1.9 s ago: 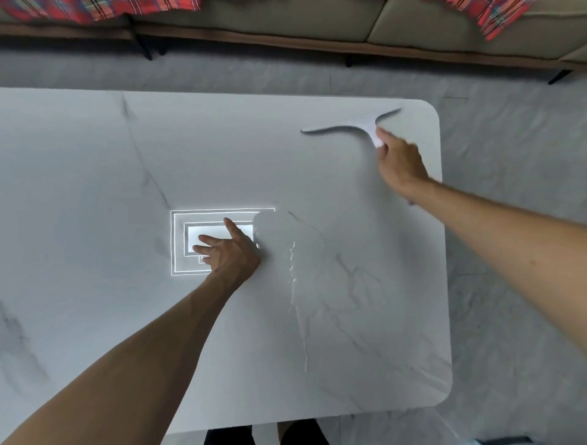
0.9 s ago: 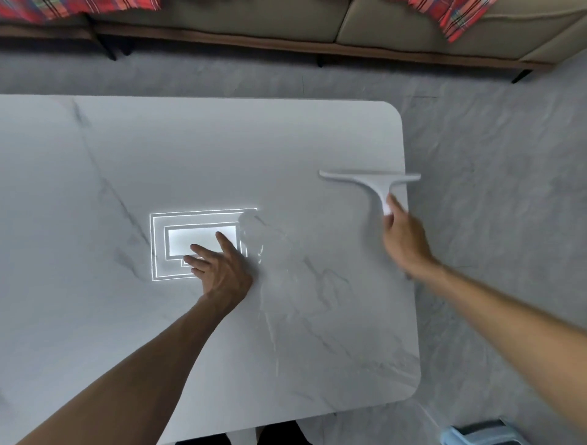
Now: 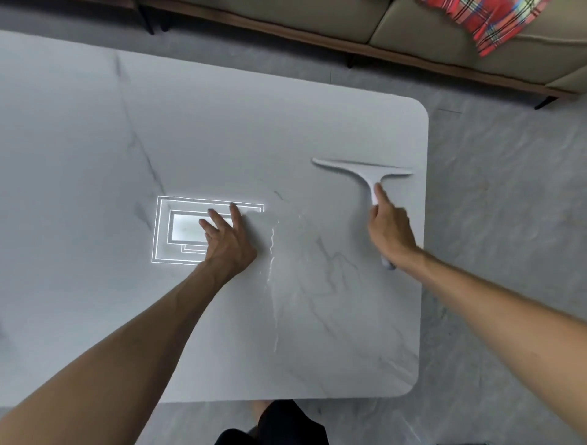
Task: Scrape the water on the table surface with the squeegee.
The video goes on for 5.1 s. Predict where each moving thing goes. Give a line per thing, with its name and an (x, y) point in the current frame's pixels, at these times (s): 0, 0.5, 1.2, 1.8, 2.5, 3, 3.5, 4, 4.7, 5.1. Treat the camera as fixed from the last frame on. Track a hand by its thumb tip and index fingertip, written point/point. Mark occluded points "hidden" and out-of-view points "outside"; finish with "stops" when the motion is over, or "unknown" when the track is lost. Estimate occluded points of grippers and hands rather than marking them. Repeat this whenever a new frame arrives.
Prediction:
white squeegee: (373, 180) (374, 292) (229, 402) (375, 358) (245, 346) (373, 306) (322, 126) (304, 233) (393, 191) (423, 262)
left hand: (242, 244)/(230, 207) (213, 373)/(202, 339) (197, 416)/(183, 383) (262, 402)/(252, 368) (211, 378)/(195, 361) (291, 336)/(243, 300) (292, 316)/(235, 284) (292, 318)/(237, 285) (294, 336)/(273, 303) (299, 332)/(273, 306)
right hand: (376, 210)/(375, 188) (382, 315)/(377, 297) (261, 390)/(242, 381) (402, 363)/(385, 344) (266, 339)/(256, 330) (405, 305)/(391, 291) (322, 131)/(319, 139) (340, 247)/(322, 228) (404, 202)/(393, 192) (437, 275)/(424, 254)

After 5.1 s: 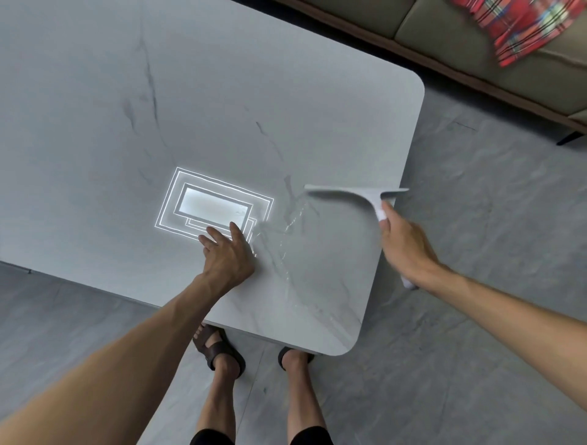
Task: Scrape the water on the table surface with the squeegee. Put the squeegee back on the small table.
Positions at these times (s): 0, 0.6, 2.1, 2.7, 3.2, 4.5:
white squeegee: (376, 202) (359, 238) hidden hidden hidden outside
left hand: (241, 251)/(224, 222) (222, 259)/(220, 235) unknown
right hand: (385, 215)/(380, 197) (375, 230)/(369, 228) unknown

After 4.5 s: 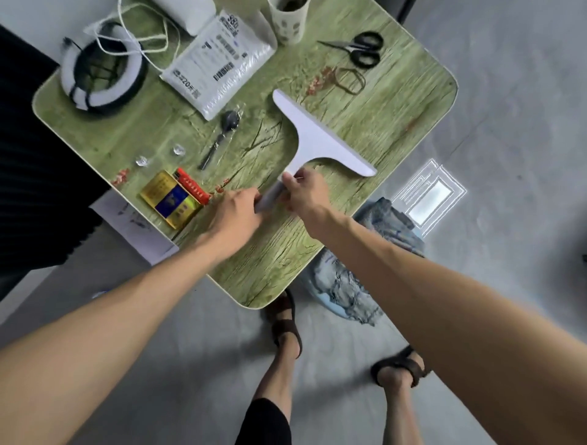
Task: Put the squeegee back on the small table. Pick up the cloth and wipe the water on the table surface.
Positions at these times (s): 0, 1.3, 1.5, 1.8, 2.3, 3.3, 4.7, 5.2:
gray cloth: (362, 266) (507, 301) outside hidden hidden outside outside outside
left hand: (261, 211)/(258, 199) outside outside unknown
right hand: (288, 174)/(284, 183) outside/(586, 292) outside unknown

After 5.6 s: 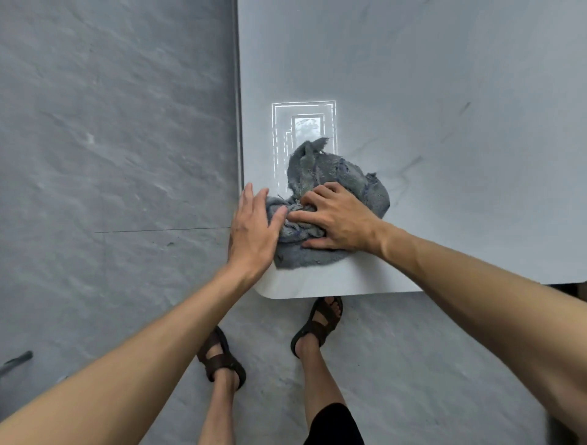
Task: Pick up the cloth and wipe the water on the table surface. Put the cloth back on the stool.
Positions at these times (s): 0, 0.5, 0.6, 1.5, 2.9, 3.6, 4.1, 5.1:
gray cloth: (326, 204) (500, 209) (508, 216) (311, 230) (396, 230) (374, 157) (356, 252) outside
left hand: (283, 206)/(266, 186) (335, 218)/(320, 208) (333, 212)/(320, 205) (242, 221)/(228, 210) (315, 222)/(306, 210) (247, 227)/(243, 214) (226, 294)/(231, 286) outside
right hand: (305, 242)/(294, 212) (483, 210)/(503, 189) (496, 212)/(521, 204) (267, 254)/(283, 227) (389, 241)/(376, 221) (349, 152)/(366, 142) (358, 252)/(374, 237) (44, 407)/(22, 345)

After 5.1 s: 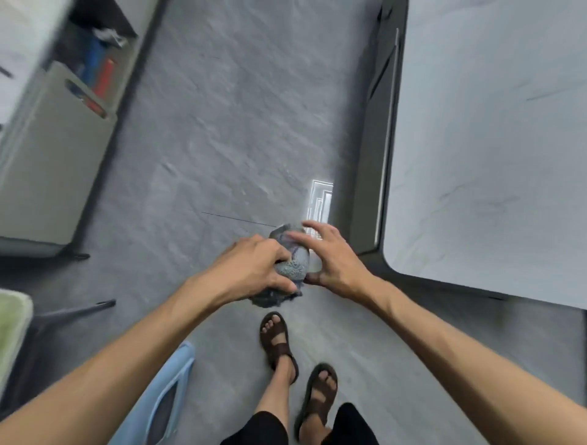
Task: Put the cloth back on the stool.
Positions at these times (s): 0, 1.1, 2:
gray cloth: (284, 266) outside outside
left hand: (297, 288)/(268, 270) outside outside
right hand: (298, 280)/(291, 237) outside (39, 431)/(39, 422)

